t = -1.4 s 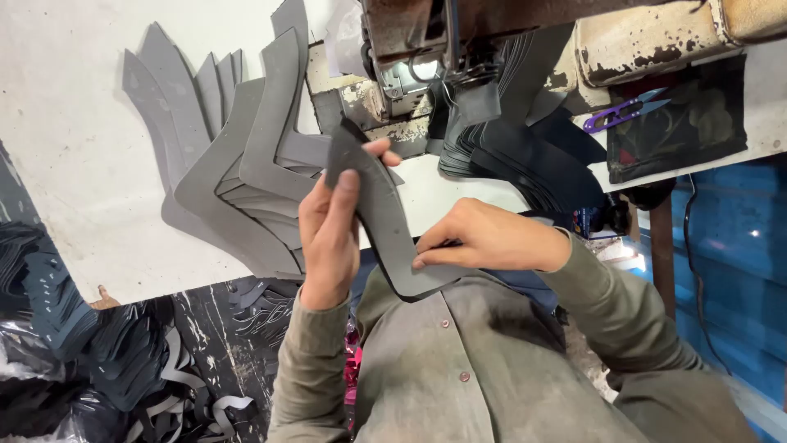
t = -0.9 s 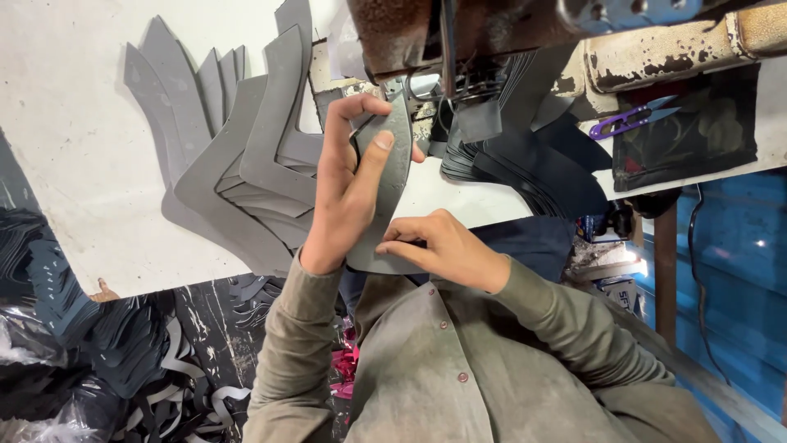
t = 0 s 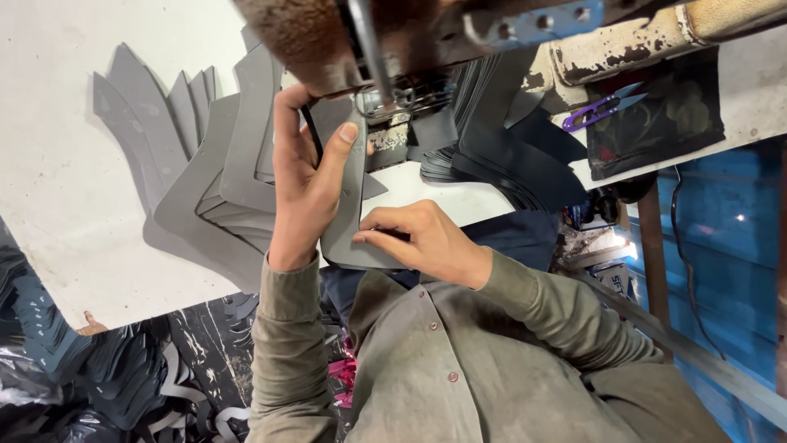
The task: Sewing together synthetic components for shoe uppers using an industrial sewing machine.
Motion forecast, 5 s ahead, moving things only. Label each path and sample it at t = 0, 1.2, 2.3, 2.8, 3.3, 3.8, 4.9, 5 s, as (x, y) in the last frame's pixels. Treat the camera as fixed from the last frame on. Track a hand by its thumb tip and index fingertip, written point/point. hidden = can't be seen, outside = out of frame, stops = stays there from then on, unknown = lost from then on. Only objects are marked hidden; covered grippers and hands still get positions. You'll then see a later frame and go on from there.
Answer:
grey L-shaped shoe piece: (348, 203) (357, 165) (365, 132) (370, 162) (349, 152) (345, 130) hidden hidden
grey L-shaped shoe piece: (240, 178) (240, 178) (240, 178) (240, 178) (240, 178) (240, 178) (221, 170) (219, 179)
black L-shaped shoe piece: (312, 133) (317, 216) (275, 177) (292, 127) (303, 141) hidden hidden hidden
left hand: (351, 128)/(324, 92) (358, 178)/(336, 144) (361, 147)/(334, 113) (330, 120)/(309, 89) (331, 147)/(315, 116) (328, 119)/(318, 100) (238, 191)/(206, 175) (230, 201)/(202, 186)
right hand: (362, 240)/(362, 235) (385, 189)/(381, 181) (409, 138)/(402, 113) (376, 162)/(377, 155) (369, 170)/(364, 172) (359, 136)/(351, 133) (474, 168)/(477, 145) (473, 168)/(473, 153)

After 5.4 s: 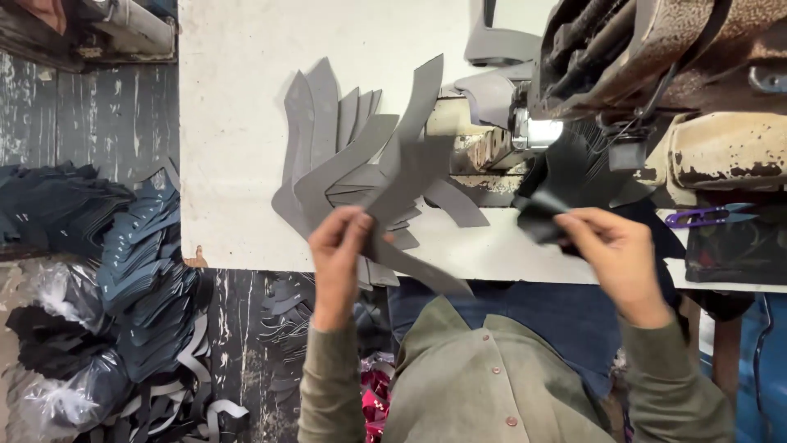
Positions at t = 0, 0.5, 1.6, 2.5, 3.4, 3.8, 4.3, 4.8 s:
grey L-shaped shoe piece: (387, 209) (459, 291) (486, 226) (520, 177) (525, 183) (514, 172) (516, 164) (509, 147)
black L-shaped shoe piece: (544, 215) (442, 298) (472, 170) (520, 233) (486, 167) (476, 189) (476, 168) hidden
left hand: (368, 218)/(374, 213) (437, 255)/(458, 242) (493, 167)/(496, 155) (515, 206)/(502, 171) (499, 161)/(493, 141) (496, 186)/(490, 159) (496, 172)/(491, 156) (496, 137)/(491, 129)
right hand: (567, 221)/(558, 216) (485, 317)/(482, 312) (478, 272)/(473, 272) (528, 204)/(528, 201) (520, 202)/(515, 200) (515, 212)/(506, 213) (521, 191)/(510, 191) (599, 224)/(621, 222)

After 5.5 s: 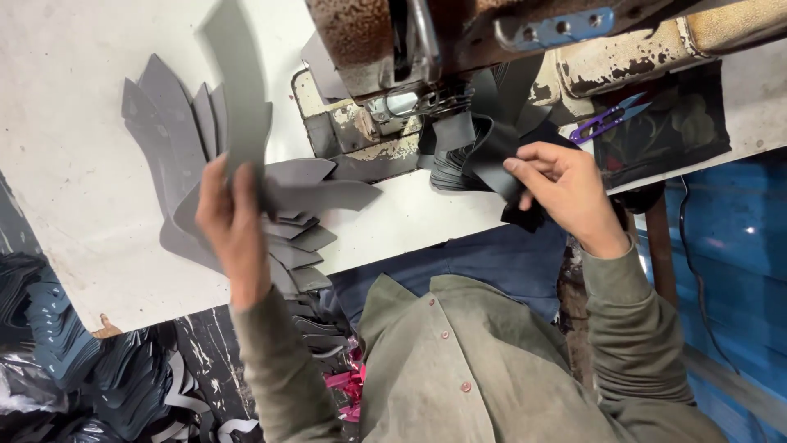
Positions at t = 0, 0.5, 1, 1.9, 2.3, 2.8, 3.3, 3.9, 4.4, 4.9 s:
grey L-shaped shoe piece: (250, 160) (361, 214) (382, 230) (374, 204) (378, 201) (373, 167) (383, 136) (375, 166) (362, 151) (372, 148)
black L-shaped shoe piece: (494, 166) (362, 275) (347, 176) (338, 140) (339, 138) (362, 219) (400, 166) (335, 137) (334, 166) (335, 157)
left hand: (248, 167)/(247, 155) (346, 224)/(353, 204) (368, 169)/(365, 122) (372, 134)/(349, 96) (371, 123)/(353, 97) (385, 186)/(359, 150) (379, 147)/(355, 121) (351, 135)/(331, 103) (359, 166)/(344, 130) (342, 92)/(346, 77)
right hand: (508, 169)/(508, 167) (390, 239)/(385, 228) (393, 271)/(395, 266) (393, 231)/(391, 228) (401, 217)/(401, 215) (402, 181)/(407, 175) (430, 161)/(429, 130) (389, 176)/(384, 176) (387, 175)/(380, 178) (618, 105)/(609, 102)

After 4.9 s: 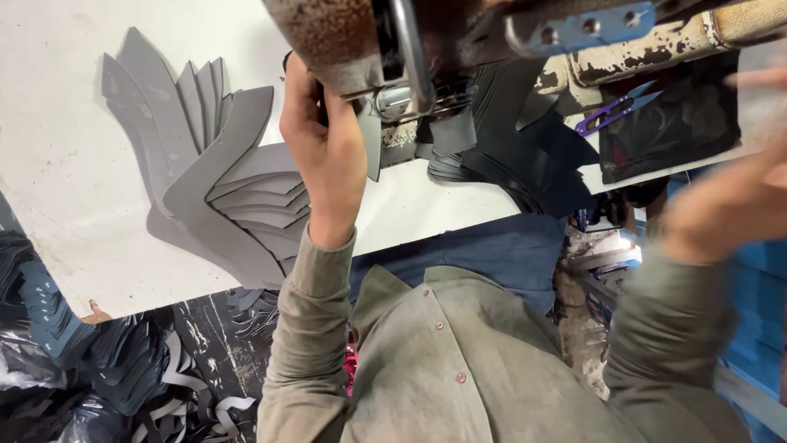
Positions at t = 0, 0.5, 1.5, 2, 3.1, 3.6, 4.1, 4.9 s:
grey L-shaped shoe piece: (184, 199) (184, 199) (184, 199) (184, 199) (223, 151) (187, 201) (360, 252) (373, 248)
black L-shaped shoe piece: hidden hidden hidden hidden (521, 124) (462, 165) (378, 185) (363, 287)
left hand: (337, 74)/(341, 58) (346, 106)/(349, 85) (358, 119)/(350, 92) (346, 153)/(333, 105) (239, 167)/(216, 138) (196, 216)/(192, 209) (323, 201)/(343, 172) (348, 179)/(359, 137)
right hand: (634, 93)/(624, 90) (786, 118)/(763, 132) (664, 168)/(637, 131) (373, 188)/(365, 190) (527, 131)/(542, 129) (480, 173)/(476, 168) (396, 259)/(395, 251) (406, 276)/(399, 270)

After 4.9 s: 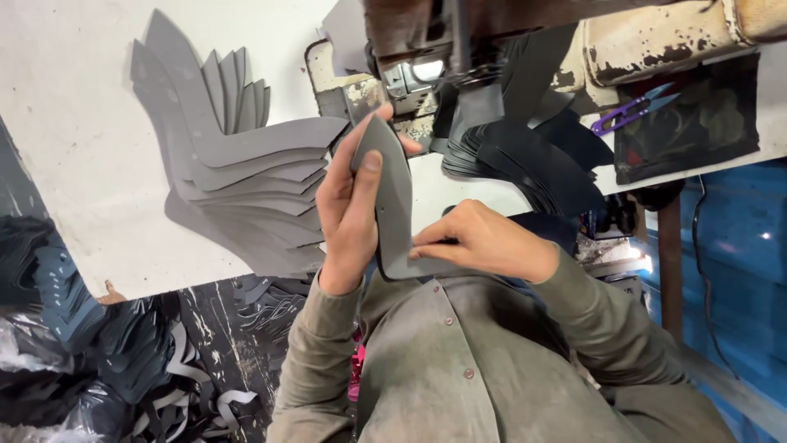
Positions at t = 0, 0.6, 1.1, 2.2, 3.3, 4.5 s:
grey L-shaped shoe piece: (393, 221) (375, 201) (381, 189) (404, 106) (382, 119) hidden
black L-shaped shoe piece: (379, 265) (349, 129) (349, 123) (375, 141) (345, 135) hidden
left hand: (371, 154)/(382, 114) (381, 115)/(378, 88) (386, 114)/(364, 74) (395, 123)/(370, 89) (375, 141)/(359, 104) (332, 55)/(338, 70)
right hand: (420, 257)/(414, 253) (380, 247)/(379, 244) (399, 225)/(396, 221) (452, 115)/(455, 95) (401, 146)/(393, 149) (469, 204)/(510, 139)

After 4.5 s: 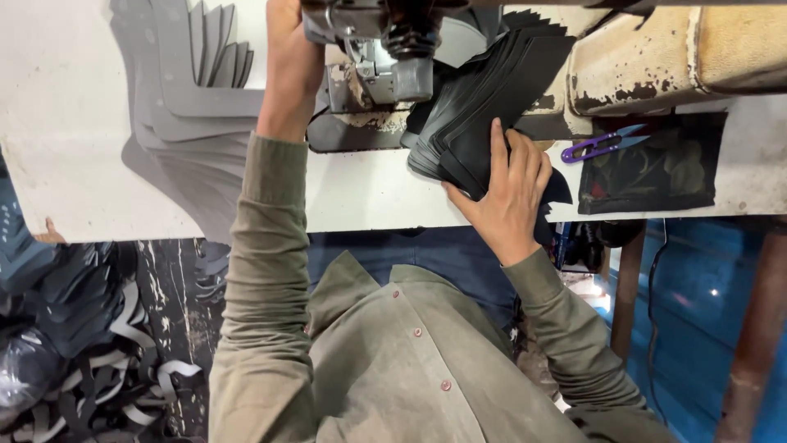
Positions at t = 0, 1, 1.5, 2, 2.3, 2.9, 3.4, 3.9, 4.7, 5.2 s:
grey L-shaped shoe piece: (180, 98) (180, 98) (180, 98) (180, 98) (180, 98) (180, 98) (189, 79) (207, 69) (177, 107) (329, 164)
black L-shaped shoe piece: (477, 148) (455, 174) (463, 169) (463, 157) (483, 154) (505, 138) (469, 178) (472, 150) (440, 150) (358, 176)
stack of black shoe pieces: (465, 138) (446, 170) (446, 161) (454, 140) (475, 119) stops
stack of grey shoe pieces: (182, 129) (182, 129) (182, 129) (182, 129) (182, 129) (182, 129) (212, 127) (226, 122) (158, 120) (158, 120)
right hand: (448, 184)/(498, 122) (439, 213)/(475, 141) (467, 200)/(493, 134) (457, 196)/(490, 133) (506, 145)/(517, 125) (490, 144)/(508, 140) (481, 179)/(481, 178) (469, 167)/(474, 177) (450, 167)/(445, 170) (339, 204)/(341, 200)

